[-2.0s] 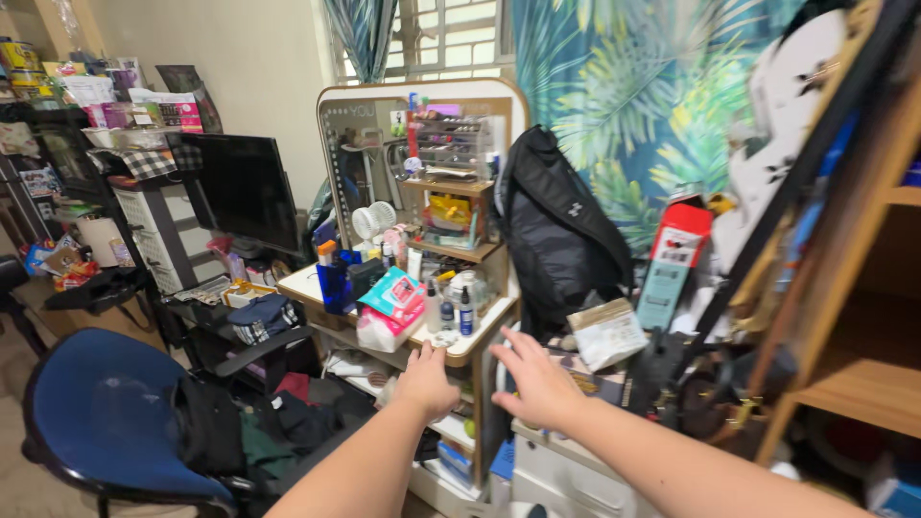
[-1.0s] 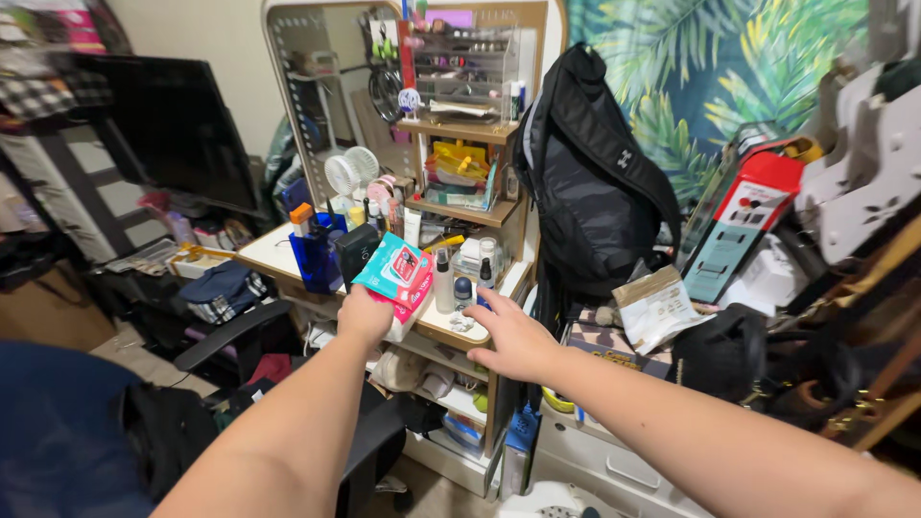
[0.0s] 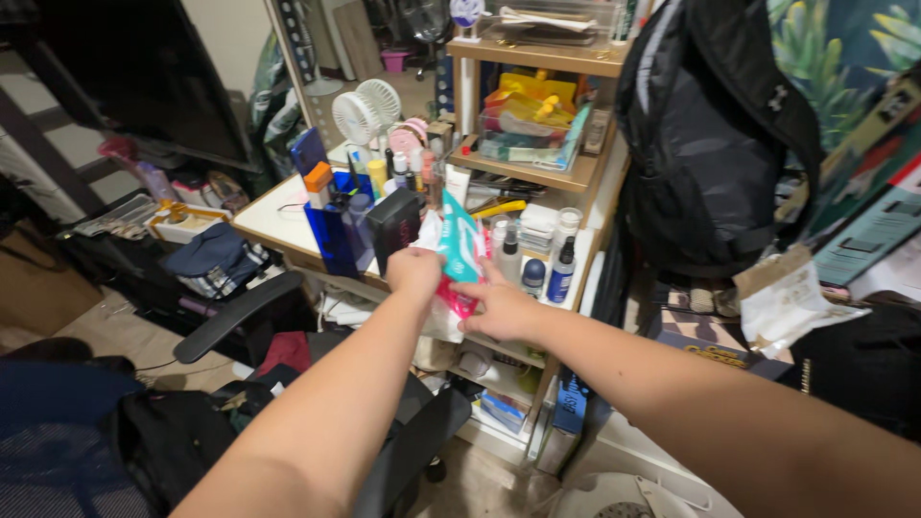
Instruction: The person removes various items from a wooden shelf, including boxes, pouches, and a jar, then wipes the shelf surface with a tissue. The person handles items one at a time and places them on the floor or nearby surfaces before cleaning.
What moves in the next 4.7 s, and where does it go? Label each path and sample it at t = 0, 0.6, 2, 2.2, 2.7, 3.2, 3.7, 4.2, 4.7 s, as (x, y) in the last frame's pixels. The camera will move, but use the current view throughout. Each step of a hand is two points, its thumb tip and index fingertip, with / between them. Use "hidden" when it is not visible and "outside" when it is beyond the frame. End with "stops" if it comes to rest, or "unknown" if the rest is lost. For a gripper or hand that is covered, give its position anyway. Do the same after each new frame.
white paper tissue: hidden hidden (439, 222) (440, 224) (445, 198) (466, 136) (645, 231) (907, 332) outside
teal wet wipes pack: (459, 248) (455, 239) (476, 256) stops
left hand: (440, 259)/(437, 261) (424, 255)/(417, 241) (447, 273)/(420, 237) (442, 277)/(422, 248) (451, 226)/(427, 221) (437, 232)/(408, 204) (622, 202)/(618, 188) (889, 320)/(867, 295) outside
right hand: (464, 331)/(453, 288) (466, 308)/(462, 269) (458, 251)/(447, 238) (458, 224)/(447, 213) (477, 196)/(465, 181) (525, 116)/(531, 89) (668, 146)/(647, 100) outside/(869, 356) outside

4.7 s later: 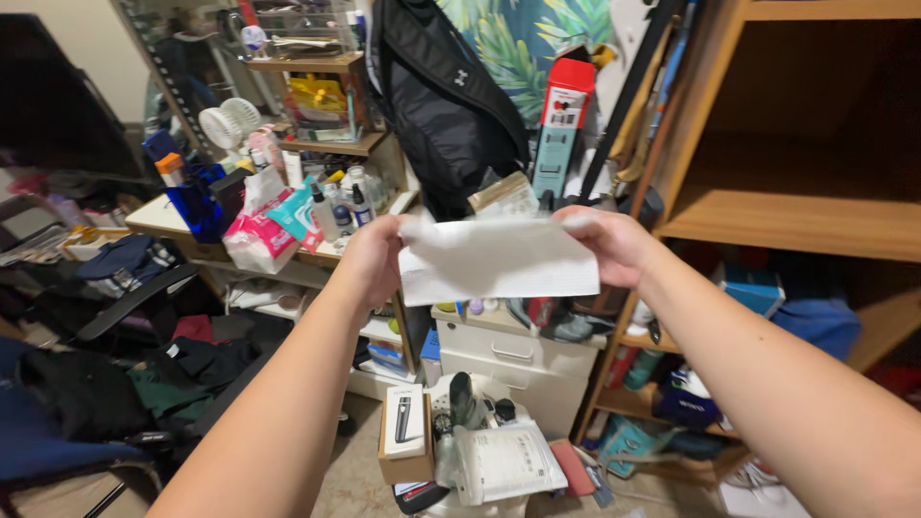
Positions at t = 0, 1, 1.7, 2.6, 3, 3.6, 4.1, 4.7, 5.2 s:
white paper tissue: (498, 259) (813, 253) (840, 226) (846, 220) (829, 230) (868, 229) (857, 193) (772, 187) (839, 202)
left hand: (405, 225)/(428, 223) (746, 250)/(726, 203) (768, 210)/(758, 177) (765, 214)/(762, 203) (772, 216)/(762, 210) (776, 213)/(765, 206) (772, 213)/(762, 202) (763, 207)/(751, 197) (760, 211)/(749, 198)
right hand: (565, 221)/(547, 222) (893, 257)/(862, 242) (915, 223)/(908, 213) (791, 207)/(819, 207) (784, 237)/(796, 210) (821, 219)/(844, 203) (813, 188)/(833, 174) (742, 193)/(739, 196) (804, 190)/(816, 178)

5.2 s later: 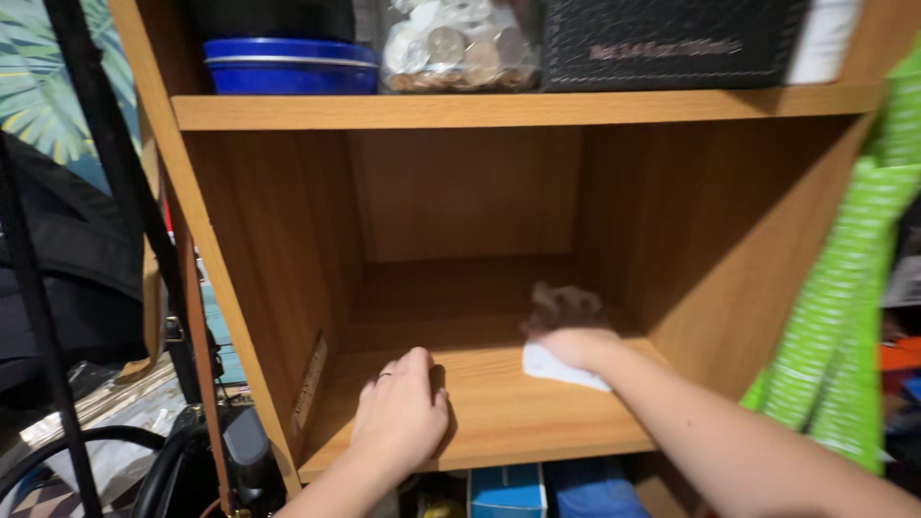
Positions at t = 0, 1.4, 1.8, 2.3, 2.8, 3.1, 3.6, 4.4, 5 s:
white paper tissue: (566, 338) (511, 334) (531, 284) (427, 271) (358, 308) (348, 335) (546, 368) (441, 393) (437, 339)
left hand: (440, 391)/(429, 366) (418, 393)/(414, 392) (415, 393)/(407, 396) (405, 391)/(392, 397) (406, 403)/(391, 402) (400, 405)/(375, 357) (414, 412)/(392, 376) (399, 420)/(377, 374) outside/(350, 483)
right hand: (522, 329)/(540, 306) (471, 339)/(484, 310) (494, 283)/(509, 270) (394, 277)/(405, 258) (331, 316)/(347, 303) (337, 396)/(333, 373) (503, 368)/(521, 370) (410, 406)/(403, 360) (404, 354)/(421, 357)

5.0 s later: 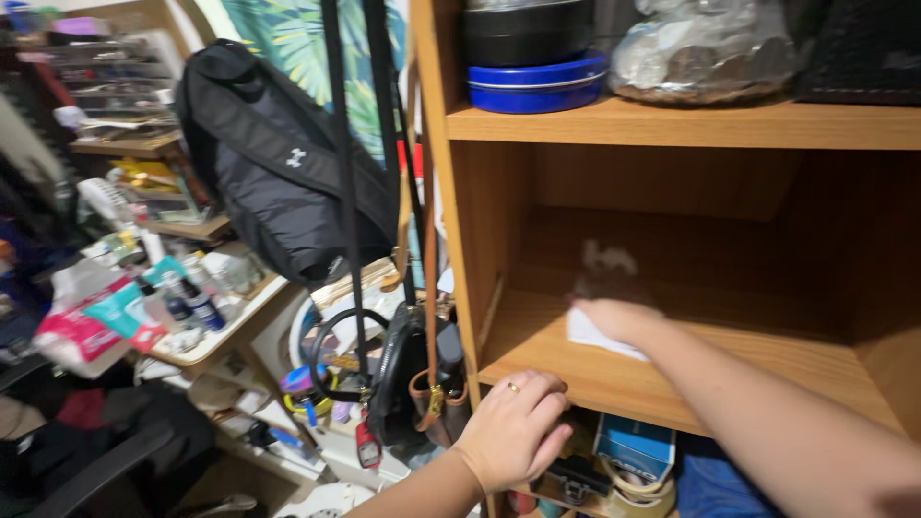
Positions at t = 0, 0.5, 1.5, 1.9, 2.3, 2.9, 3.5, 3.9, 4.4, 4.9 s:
white paper tissue: (607, 298) (507, 343) (574, 385) (817, 433) (793, 367) (817, 399) (769, 306) (813, 380) (680, 279) (733, 371)
left hand: (566, 431)/(563, 403) (542, 403)/(530, 384) (560, 393)/(545, 366) (562, 367)/(546, 345) (567, 370)/(547, 351) (572, 368)/(547, 346) (559, 370)/(542, 337) (565, 365)/(549, 338) (554, 365)/(544, 341) (561, 363)/(543, 324)
right hand: (577, 306)/(589, 309) (503, 415)/(481, 371) (540, 395)/(529, 352) (757, 406)/(778, 364) (746, 353)/(766, 352) (732, 384)/(773, 355) (711, 300)/(737, 279) (736, 363)/(772, 336) (630, 295)/(628, 281) (676, 372)/(687, 332)

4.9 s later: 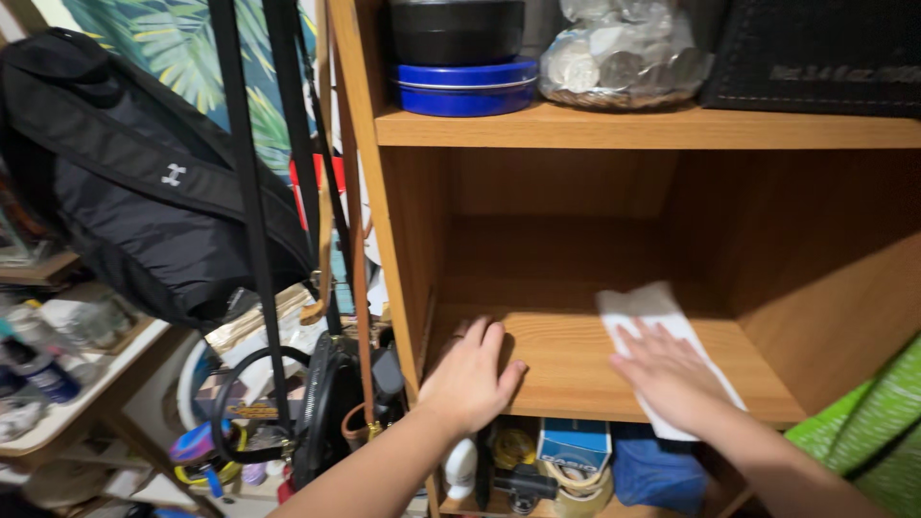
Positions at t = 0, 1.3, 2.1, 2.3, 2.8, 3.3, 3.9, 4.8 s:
white paper tissue: (662, 350) (642, 224) (530, 238) (577, 232) (487, 223) (479, 225) (463, 285) (635, 272)
left hand: (520, 363)/(497, 327) (526, 353)/(505, 329) (515, 355)/(495, 338) (520, 355)/(502, 341) (520, 361)/(506, 360) (520, 366)/(505, 363) (529, 389)/(523, 367) (513, 365)/(500, 343)
right hand: (616, 358)/(620, 320) (602, 225)/(623, 229) (503, 245)/(511, 232) (535, 237)/(551, 223) (468, 238)/(465, 221) (456, 230)/(461, 233) (446, 319)/(453, 320) (587, 283)/(601, 256)

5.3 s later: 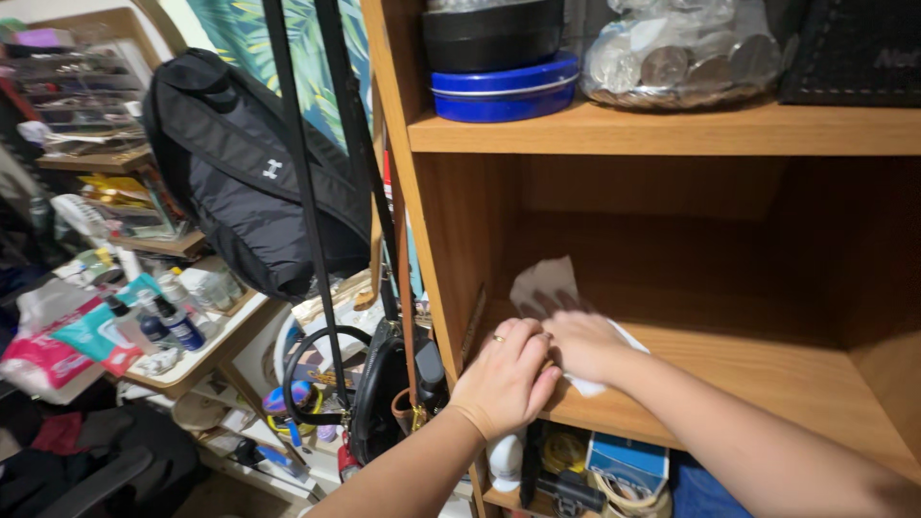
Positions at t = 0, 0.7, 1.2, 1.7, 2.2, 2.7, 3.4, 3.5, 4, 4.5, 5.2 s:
white paper tissue: (564, 314) (605, 268) (652, 366) (729, 385) (672, 376) (632, 376) (455, 276) (448, 266) (479, 222) (459, 146) (453, 153)
left hand: (554, 372)/(548, 341) (556, 375)/(548, 347) (537, 343)/(524, 324) (649, 359)/(650, 359) (620, 339)/(612, 327) (554, 330)/(579, 338) (547, 405)/(551, 359) (546, 409)/(550, 360) (567, 403)/(552, 357) (574, 413)/(559, 352) (577, 413)/(561, 356)
right hand: (547, 348)/(549, 338) (578, 294)/(579, 281) (656, 321)/(614, 322) (750, 330)/(684, 322) (695, 374)/(664, 349) (668, 333)/(644, 336) (436, 291)/(446, 265) (419, 281)/(441, 232) (466, 203)/(471, 199) (428, 169)/(448, 111) (423, 218)/(442, 139)

